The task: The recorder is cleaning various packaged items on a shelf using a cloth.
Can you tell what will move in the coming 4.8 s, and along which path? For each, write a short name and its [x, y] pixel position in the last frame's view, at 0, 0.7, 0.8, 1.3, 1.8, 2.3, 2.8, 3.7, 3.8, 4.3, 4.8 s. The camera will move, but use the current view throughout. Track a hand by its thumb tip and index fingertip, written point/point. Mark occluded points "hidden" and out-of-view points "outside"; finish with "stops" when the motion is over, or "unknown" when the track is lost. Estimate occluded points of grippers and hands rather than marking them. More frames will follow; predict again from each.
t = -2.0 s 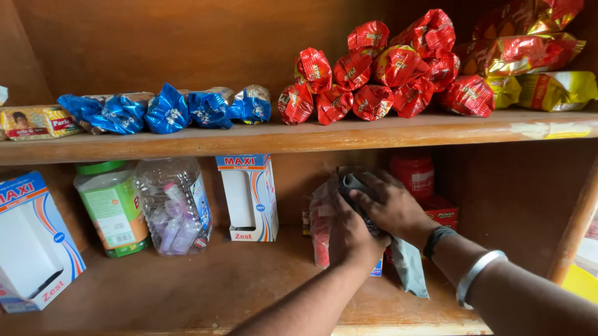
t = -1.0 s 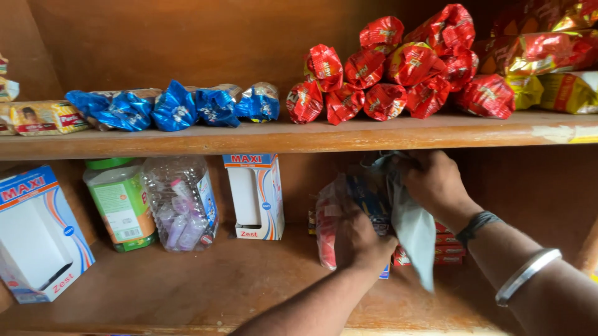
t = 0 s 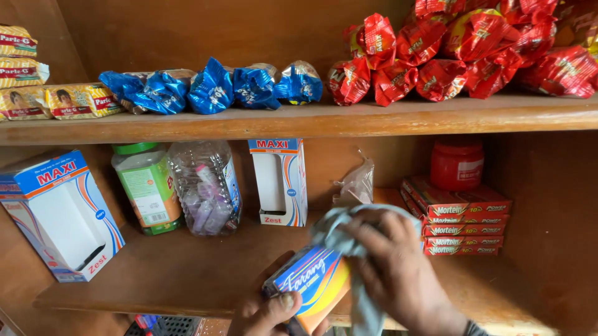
grey-green cloth: [355, 252] [246, 283] [261, 275] [272, 276] [341, 249] [286, 263] [225, 279] [315, 232] [330, 223] [328, 219] [269, 261]
blue and orange candle box with open flap: [313, 280] [294, 245] [293, 249] [285, 245] [262, 255] [255, 263] [272, 246] [256, 264] [253, 262] [238, 247] [258, 252]
left hand: [292, 301]/[301, 261] [278, 311]/[258, 248] [281, 313]/[261, 248] [282, 293]/[255, 222] [232, 286]/[235, 244] [215, 290]/[221, 239] [235, 282]/[221, 237] [212, 250]/[205, 209] [244, 250]/[210, 202] [236, 242]/[221, 234] [250, 233]/[236, 246]
right hand: [363, 262]/[346, 225] [269, 301]/[253, 269] [284, 283]/[266, 259] [271, 270]/[258, 242] [347, 191]/[344, 172] [304, 246]/[286, 230] [254, 282]/[235, 255] [331, 194]/[317, 185] [349, 191]/[338, 178] [346, 210]/[351, 170] [298, 282]/[274, 252]

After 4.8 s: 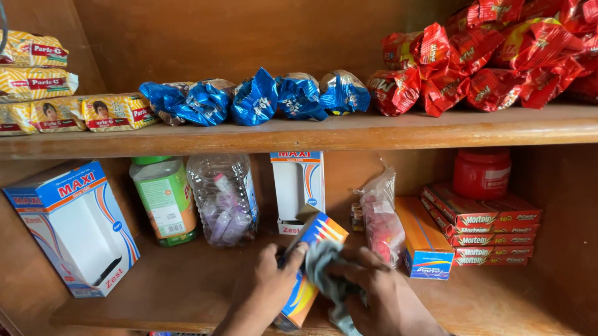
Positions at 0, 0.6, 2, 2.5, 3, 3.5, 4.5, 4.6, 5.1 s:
grey-green cloth: [329, 275] [339, 302] [335, 294] [335, 294] [335, 294] [335, 294] [330, 270] [345, 270] [487, 296]
blue and orange candle box with open flap: [308, 266] [292, 258] [294, 249] [294, 258] [263, 251] [217, 257] [194, 273] stops
closed orange and blue candle box: [422, 236] [422, 236] [422, 236] [422, 239] [395, 260] [262, 265] [241, 276] stops
clear plastic bag of red items: [381, 219] [381, 219] [381, 219] [381, 219] [381, 219] [381, 219] [381, 219] [381, 219] [387, 205]
left hand: [303, 246]/[282, 259] [277, 223]/[275, 240] [305, 240]/[266, 237] [315, 294]/[275, 253] [277, 286]/[239, 241] [228, 282]/[197, 256] [327, 268]/[320, 212] [348, 270]/[337, 214] [409, 228]/[374, 196]
right hand: [359, 297]/[332, 266] [355, 287]/[343, 261] [381, 267]/[392, 221] [413, 255]/[449, 233] [391, 302]/[430, 259] [244, 315]/[275, 265] [321, 253]/[329, 217] [358, 238]/[359, 220] [493, 236]/[489, 233]

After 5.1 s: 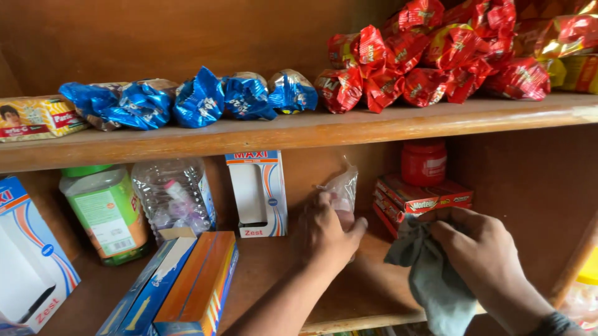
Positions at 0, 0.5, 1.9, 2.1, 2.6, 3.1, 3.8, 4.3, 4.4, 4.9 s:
grey-green cloth: [432, 275] [404, 278] [338, 277] [339, 264] [370, 248] [315, 38] [300, 66] stops
clear plastic bag of red items: [340, 201] [322, 222] [178, 241] [191, 246] stops
left hand: [363, 220]/[329, 193] [318, 243]/[304, 229] [180, 257]/[131, 222] [303, 272]/[262, 215] [382, 252]/[369, 227] [316, 54]/[314, 21] [420, 236]/[401, 181] [425, 220]/[401, 165] [419, 219]/[402, 169] [404, 216]/[396, 178]
right hand: [433, 221]/[430, 219] [408, 231]/[404, 226] [347, 275]/[332, 244] [342, 243]/[338, 239] [405, 230]/[377, 218] [389, 214]/[377, 218] [440, 202]/[471, 157] [426, 191]/[430, 178] [429, 193]/[437, 177] [443, 195]/[466, 179]

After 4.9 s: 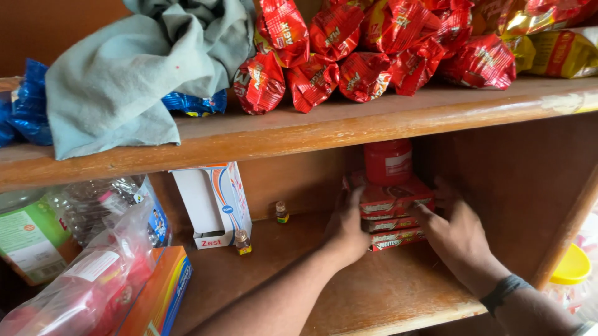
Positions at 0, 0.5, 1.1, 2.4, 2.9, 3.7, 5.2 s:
red plastic jar: [388, 162] [393, 167] [394, 178] [406, 191] [248, 279] [221, 235] [221, 235]
stack of red Mortein boxes: [392, 217] [395, 222] [396, 240] [428, 287] [415, 278] [404, 275] outside
single red Mortein box: [391, 196] [393, 201] [392, 213] [418, 248] [404, 238] [394, 237] [218, 322]
left hand: [373, 227]/[363, 184] [369, 195]/[353, 190] [365, 214]/[368, 220] [437, 220]/[378, 183] [274, 293]/[210, 271] [368, 252]/[371, 253] outside
right hand: [413, 205]/[441, 182] [436, 201]/[444, 223] [454, 208]/[428, 228] [451, 237]/[427, 239] [444, 234]/[421, 241] [441, 233]/[410, 239] outside/[254, 295]

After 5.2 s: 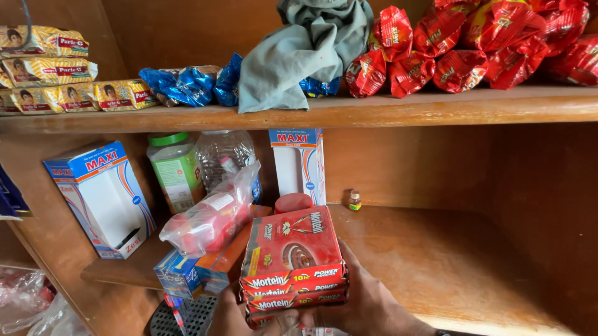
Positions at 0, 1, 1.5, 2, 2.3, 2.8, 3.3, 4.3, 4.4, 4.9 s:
grey-green cloth: [301, 51] [318, 35] [257, 32] [410, 205] [448, 215] [461, 234] [454, 229] [457, 282] [433, 247] [276, 233]
stack of red Mortein boxes: [294, 266] [293, 247] [293, 247] [293, 247] [293, 247] [293, 247] [293, 247] [293, 247] [293, 247] [301, 254]
single red Mortein box: [293, 245] [295, 226] stops
left hand: [293, 308]/[266, 273] [296, 35]/[285, 6] [157, 13]/[154, 20] [343, 268]/[339, 242] [397, 263]/[388, 236] [428, 244]/[408, 211] [419, 248]/[403, 203] [414, 243]/[414, 225] [387, 211]/[384, 199] [328, 252]/[257, 220]
right hand: [302, 315]/[322, 229] [334, 290]/[357, 207] [374, 225]/[360, 192] [451, 192]/[441, 175] [460, 217]/[459, 189] [474, 221]/[459, 219] [454, 214]/[441, 206] [433, 260]/[424, 242] [421, 223]/[411, 203] [292, 238]/[276, 216]

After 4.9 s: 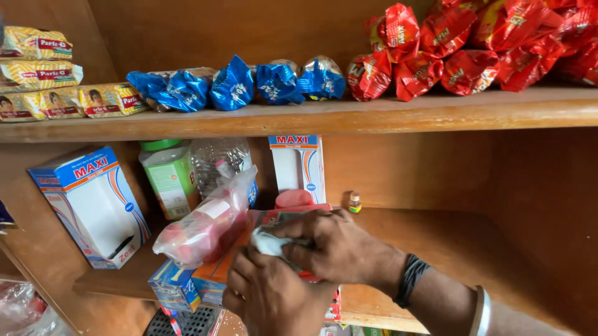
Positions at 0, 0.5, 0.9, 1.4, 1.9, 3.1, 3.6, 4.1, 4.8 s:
grey-green cloth: [273, 241] [267, 222] [259, 217] [292, 257] [339, 204] [326, 245] [325, 276] [337, 281] [345, 224]
stack of red Mortein boxes: [299, 266] [286, 266] [269, 265] [268, 269] [292, 290] stops
single red Mortein box: [290, 238] [289, 245] [276, 242] [273, 238] [297, 241] [299, 252] [287, 245] [300, 244] [302, 206]
left hand: [327, 262]/[252, 228] [322, 283]/[243, 206] [304, 284]/[221, 205] [301, 293]/[251, 221] [305, 302]/[266, 216] [295, 282]/[245, 204] [260, 277]/[233, 207] [279, 278]/[257, 213] [326, 218]/[279, 204]
right hand: [290, 249]/[272, 226] [287, 238]/[268, 214] [257, 252]/[235, 240] [304, 245]/[291, 242] [347, 201]/[332, 182] [315, 215]/[299, 206] [307, 258]/[283, 264] [333, 261]/[307, 266] [348, 217]/[340, 195]

